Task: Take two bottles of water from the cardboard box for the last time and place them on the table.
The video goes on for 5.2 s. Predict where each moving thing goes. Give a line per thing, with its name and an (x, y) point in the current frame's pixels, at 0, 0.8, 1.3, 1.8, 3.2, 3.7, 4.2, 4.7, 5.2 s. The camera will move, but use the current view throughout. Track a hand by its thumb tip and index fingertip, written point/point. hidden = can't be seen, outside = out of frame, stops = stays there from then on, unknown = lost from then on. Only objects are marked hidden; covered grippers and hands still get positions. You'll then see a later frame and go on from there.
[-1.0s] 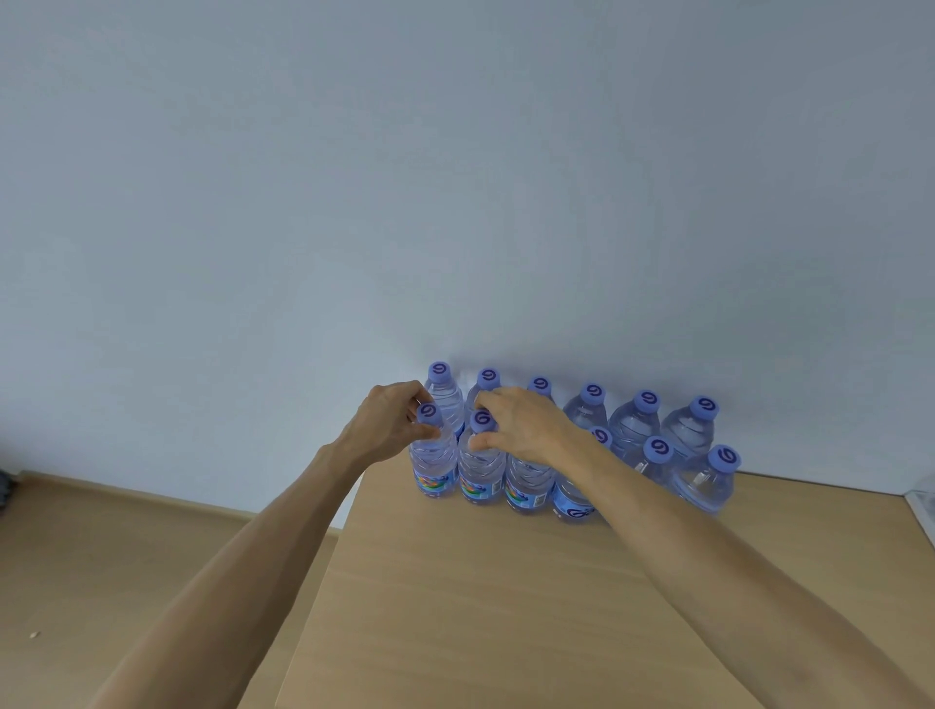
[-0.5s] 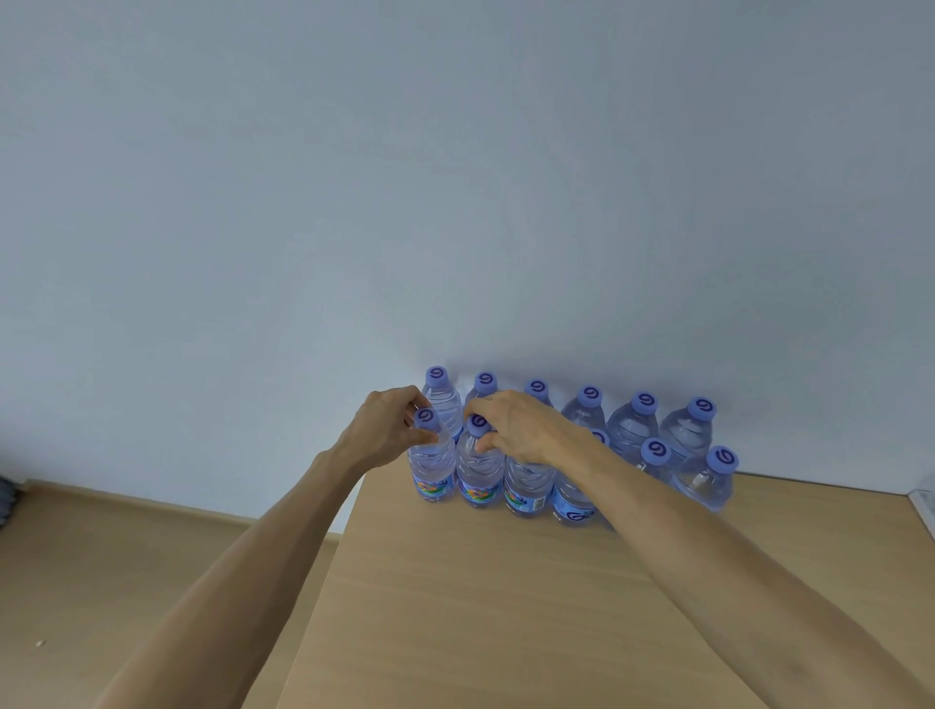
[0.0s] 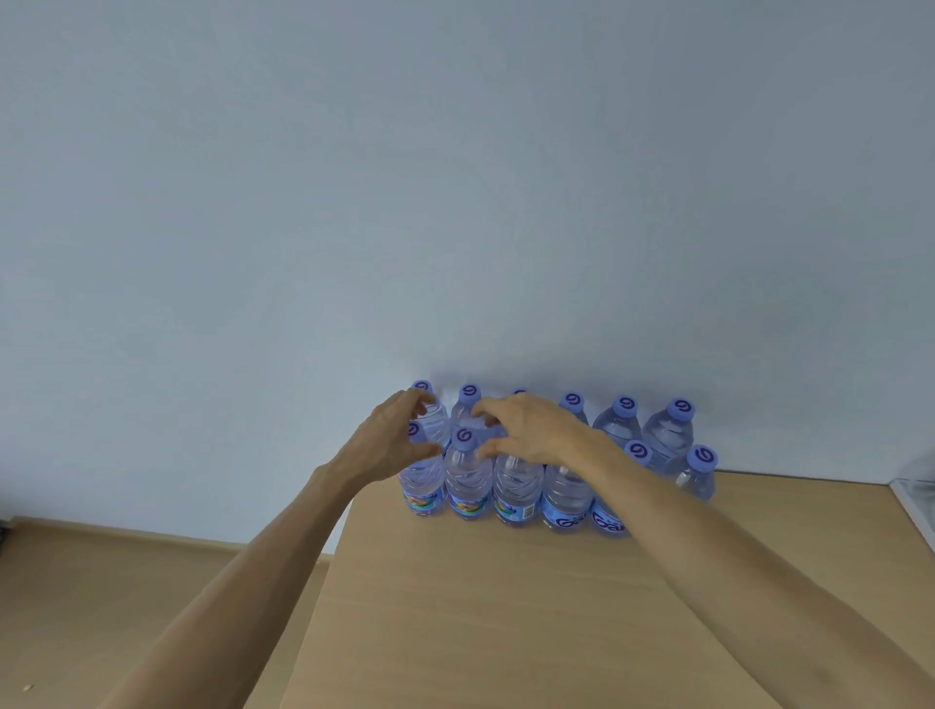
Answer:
left hand: (438, 449)/(432, 407) (532, 457)/(524, 441) (531, 463)/(518, 437) (531, 464)/(516, 440) (534, 465)/(508, 440) stops
right hand: (476, 453)/(474, 415) (570, 472)/(592, 457) (571, 470)/(596, 456) (572, 466)/(573, 439) (576, 470)/(579, 440) (571, 467)/(588, 438) (577, 470)/(580, 445) (568, 467)/(590, 441) (575, 474)/(580, 445)

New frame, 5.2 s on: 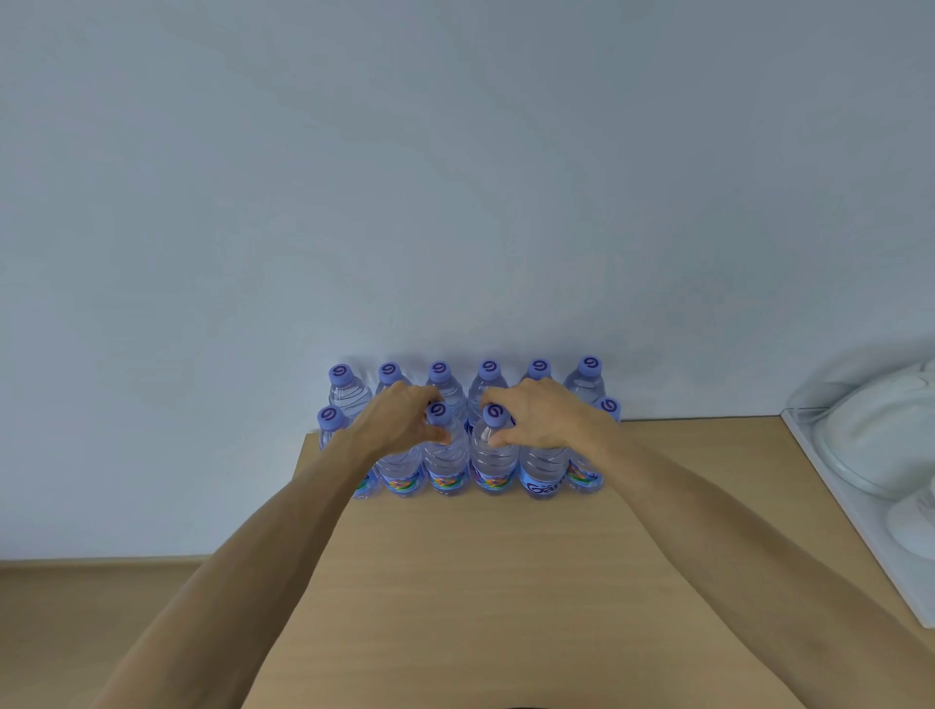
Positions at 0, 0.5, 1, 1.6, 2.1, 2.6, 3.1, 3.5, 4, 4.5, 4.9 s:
left hand: (451, 434)/(425, 415) (449, 433)/(426, 412) (521, 433)/(518, 395) (556, 428)/(541, 411) (555, 440)/(548, 403) (551, 436)/(550, 400) (548, 429)/(543, 407) (561, 430)/(541, 408) (558, 425)/(536, 414) stops
right hand: (488, 437)/(494, 410) (485, 433)/(489, 404) (551, 397)/(564, 398) (587, 429)/(603, 415) (588, 429)/(604, 414) (588, 431)/(601, 413) (590, 430)/(602, 411) (589, 430)/(601, 410) (588, 431)/(601, 410) (586, 425)/(607, 408) (600, 429)/(608, 412)

